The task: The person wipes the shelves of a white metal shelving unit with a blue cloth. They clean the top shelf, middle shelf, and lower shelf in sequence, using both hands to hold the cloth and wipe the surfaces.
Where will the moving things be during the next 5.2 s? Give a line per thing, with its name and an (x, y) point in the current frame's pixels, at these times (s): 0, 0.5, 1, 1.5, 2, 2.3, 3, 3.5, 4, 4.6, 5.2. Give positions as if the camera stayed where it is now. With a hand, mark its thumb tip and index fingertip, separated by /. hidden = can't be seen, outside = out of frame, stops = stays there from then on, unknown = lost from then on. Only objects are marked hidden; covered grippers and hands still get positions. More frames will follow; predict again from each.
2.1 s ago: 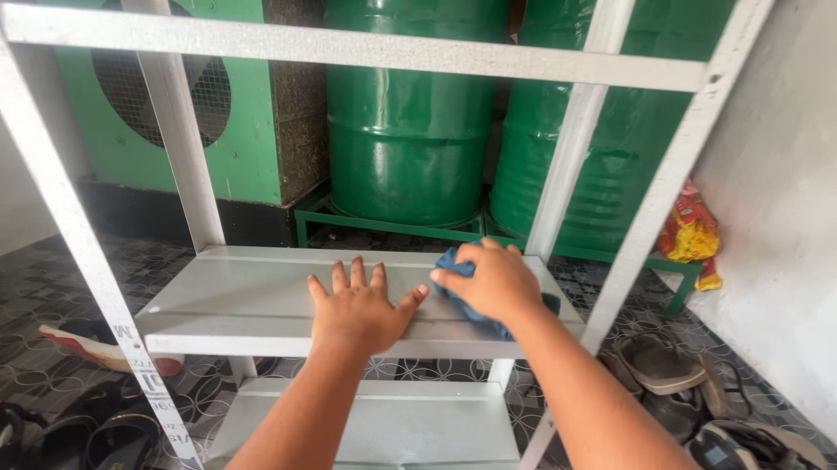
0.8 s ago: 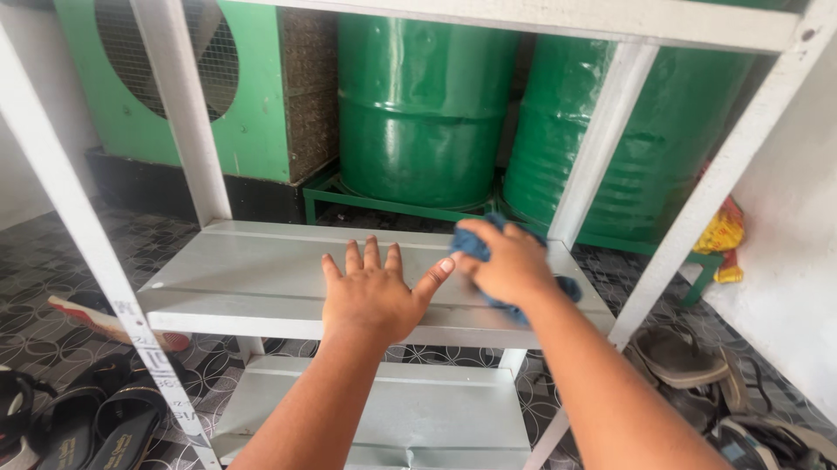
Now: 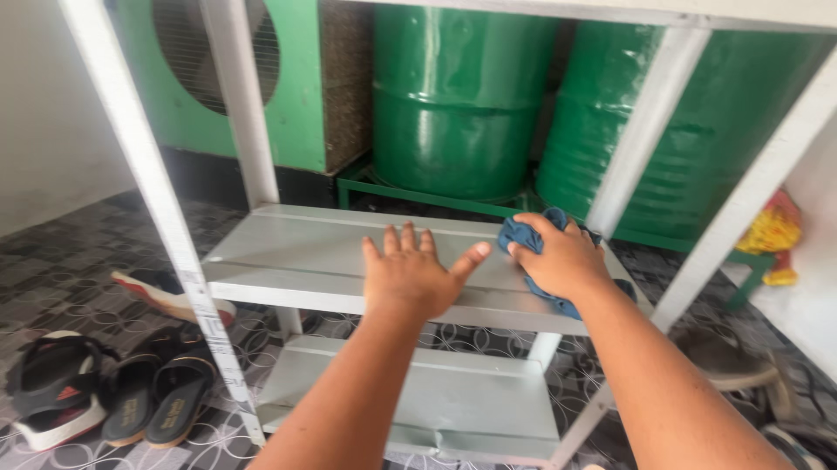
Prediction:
blue cloth: (539, 248) (506, 272) (544, 248) (536, 249) (529, 271) (525, 272) (491, 273) (500, 276) (489, 266) (471, 279) (471, 278)
left hand: (485, 250)/(422, 227) (477, 249)/(421, 228) (480, 256)/(419, 229) (471, 248)/(420, 237) (455, 291)/(439, 267) (441, 338)/(436, 272) (446, 355)/(434, 268) (425, 344)/(440, 274) (344, 296)/(359, 246) (317, 276)/(333, 248) (311, 292)/(334, 263)
right hand: (509, 248)/(520, 215) (478, 291)/(477, 257) (510, 241)/(523, 215) (506, 250)/(511, 225) (492, 279)/(501, 254) (489, 281)/(497, 255) (476, 293)/(474, 261) (453, 321)/(473, 256) (481, 298)/(457, 252) (472, 300)/(443, 267) (479, 307)/(446, 268)

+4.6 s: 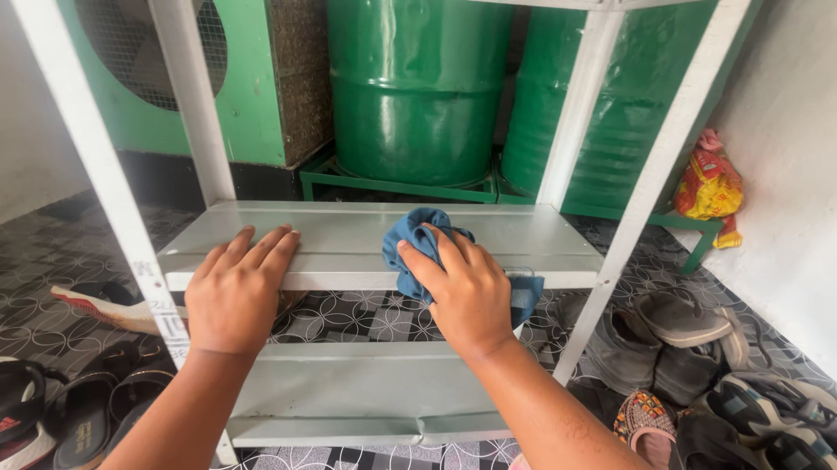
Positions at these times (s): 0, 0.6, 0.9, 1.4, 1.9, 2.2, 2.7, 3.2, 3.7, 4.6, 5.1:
blue cloth: (432, 252) (432, 252) (436, 252) (416, 246) (375, 231) (373, 229) (413, 223) (384, 224) (256, 210) (370, 212) (401, 222)
left hand: (273, 264)/(288, 233) (267, 279)/(289, 248) (315, 307)/(307, 243) (334, 275)/(307, 247) (309, 223)/(292, 228) (305, 227)/(281, 220) (305, 217)/(276, 222) (274, 179)/(253, 179) (240, 168)/(214, 148) (318, 205)/(291, 186) (322, 208)/(299, 187)
right hand: (435, 273)/(403, 241) (443, 280)/(406, 243) (439, 295)/(412, 241) (388, 256)/(390, 225) (339, 250)/(348, 219) (340, 249)/(344, 214) (377, 231)/(394, 200) (368, 244)/(362, 213) (205, 249)/(202, 214) (339, 231)/(352, 198) (387, 239)/(379, 212)

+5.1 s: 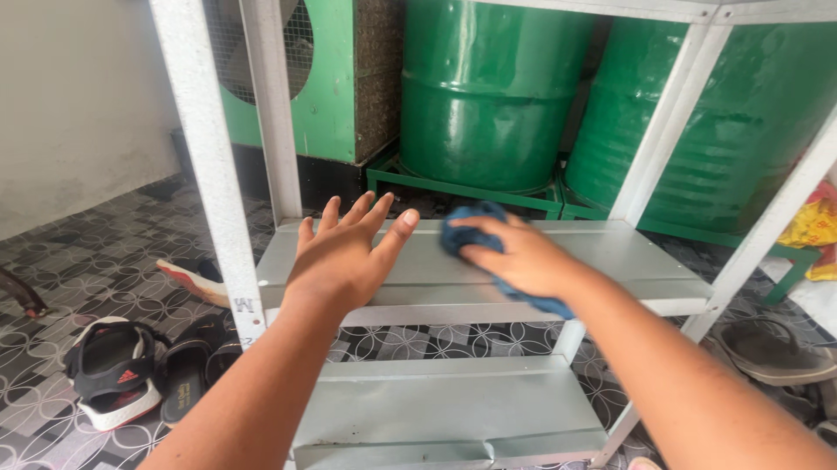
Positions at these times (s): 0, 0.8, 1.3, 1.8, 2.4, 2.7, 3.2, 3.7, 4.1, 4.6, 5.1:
blue cloth: (481, 239) (505, 230) (599, 237) (518, 243) (603, 249) (540, 246) (586, 196) (542, 232) (583, 149) (520, 242) (519, 254)
left hand: (413, 222)/(383, 197) (522, 227)/(459, 204) (524, 228)/(459, 208) (525, 226)/(461, 207) (524, 223)/(460, 212) (519, 215)/(460, 212) (562, 261)/(501, 220) (492, 251)/(481, 255) (517, 243)/(490, 237) (476, 256)/(474, 253) (492, 233)/(475, 228)
right hand: (467, 256)/(457, 226) (486, 248)/(479, 212) (573, 235)/(582, 209) (494, 259)/(486, 227) (580, 250)/(585, 221) (532, 262)/(519, 231) (595, 175)/(619, 170) (535, 254)/(539, 228) (579, 135)/(609, 121) (528, 257)/(521, 226) (496, 279)/(499, 244)

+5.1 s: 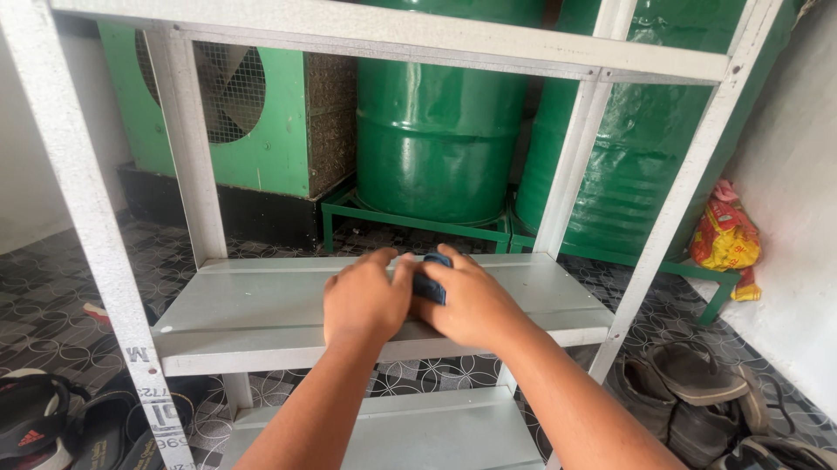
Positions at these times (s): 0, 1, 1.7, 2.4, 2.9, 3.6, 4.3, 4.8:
blue cloth: (433, 278) (441, 288) (445, 301) (431, 320) (440, 315) (466, 320) (456, 317) (548, 309)
left hand: (403, 260)/(391, 255) (406, 313)/(394, 293) (397, 341)/(381, 299) (402, 347)/(380, 305) stops
right hand: (410, 304)/(416, 269) (430, 308)/(435, 278) (430, 331)/(439, 289) (424, 362)/(424, 313) (436, 353)/(435, 307) (463, 363)/(456, 316) (443, 359)/(443, 310) (552, 336)/(544, 294)

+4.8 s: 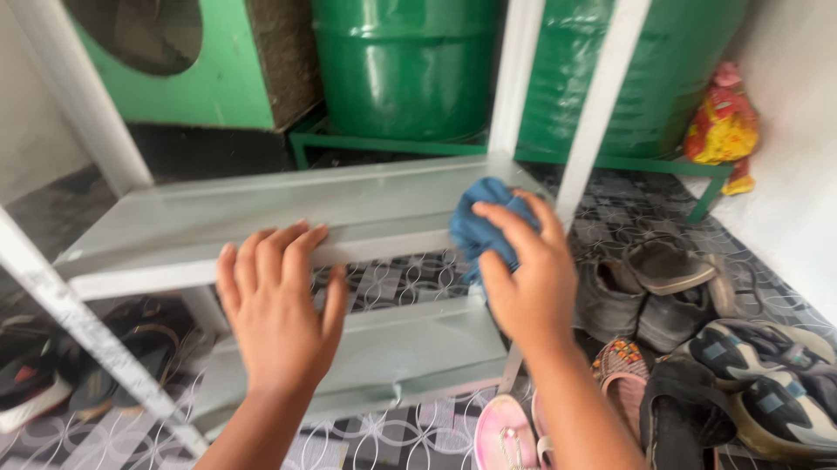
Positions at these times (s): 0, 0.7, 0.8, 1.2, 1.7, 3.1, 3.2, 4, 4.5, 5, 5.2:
blue cloth: (488, 226) (392, 232) (320, 242) (295, 248) (186, 254) (344, 235) (337, 231) (306, 217) (325, 207) (234, 204) (257, 220)
left hand: (339, 272)/(317, 234) (290, 267)/(268, 230) (284, 275)/(262, 232) (201, 278)/(174, 238) (177, 293)/(149, 242) (185, 283)/(150, 245) (183, 282)/(148, 249) (238, 209)/(197, 193) (239, 211)/(209, 206) (197, 180)/(185, 182) (210, 184)/(184, 181)
right hand: (493, 253)/(482, 210) (393, 264)/(386, 221) (324, 268)/(316, 230) (296, 272)/(284, 237) (181, 284)/(173, 249) (319, 208)/(318, 223) (292, 217)/(322, 221) (266, 227)/(293, 191) (312, 221)/(318, 198) (212, 251)/(220, 226) (254, 248)/(252, 222)

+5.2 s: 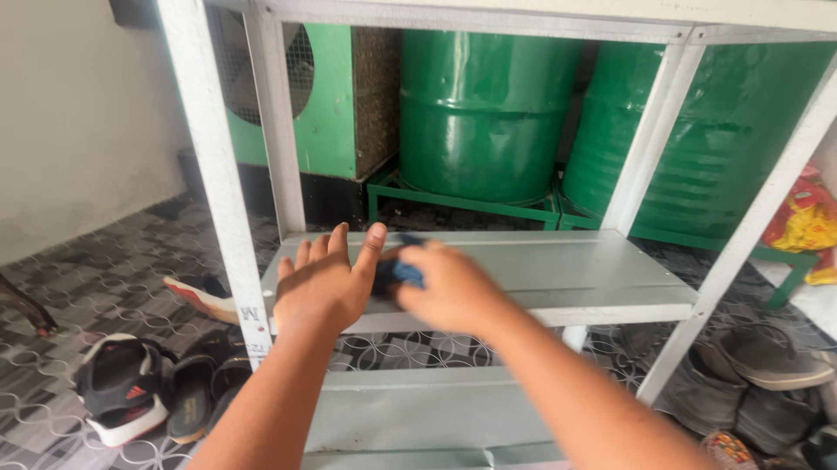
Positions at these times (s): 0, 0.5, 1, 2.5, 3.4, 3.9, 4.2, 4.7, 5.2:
blue cloth: (404, 268) (395, 229) (359, 250) (514, 246) (584, 249) (513, 249) (564, 240) (529, 263) (597, 270)
left hand: (380, 233)/(337, 223) (385, 229)/(328, 189) (378, 231)/(342, 197) (495, 251)/(466, 228) (527, 261)/(471, 244) (531, 257)/(476, 245) (531, 254)/(477, 246) (533, 240)/(493, 231) (545, 332)/(508, 276)
right hand: (402, 294)/(395, 269) (365, 261)/(373, 230) (345, 291)/(334, 270) (500, 269)/(494, 244) (567, 256)/(572, 237) (504, 270)/(493, 248) (548, 252)/(546, 229) (508, 293)/(504, 272) (572, 291)/(582, 259)

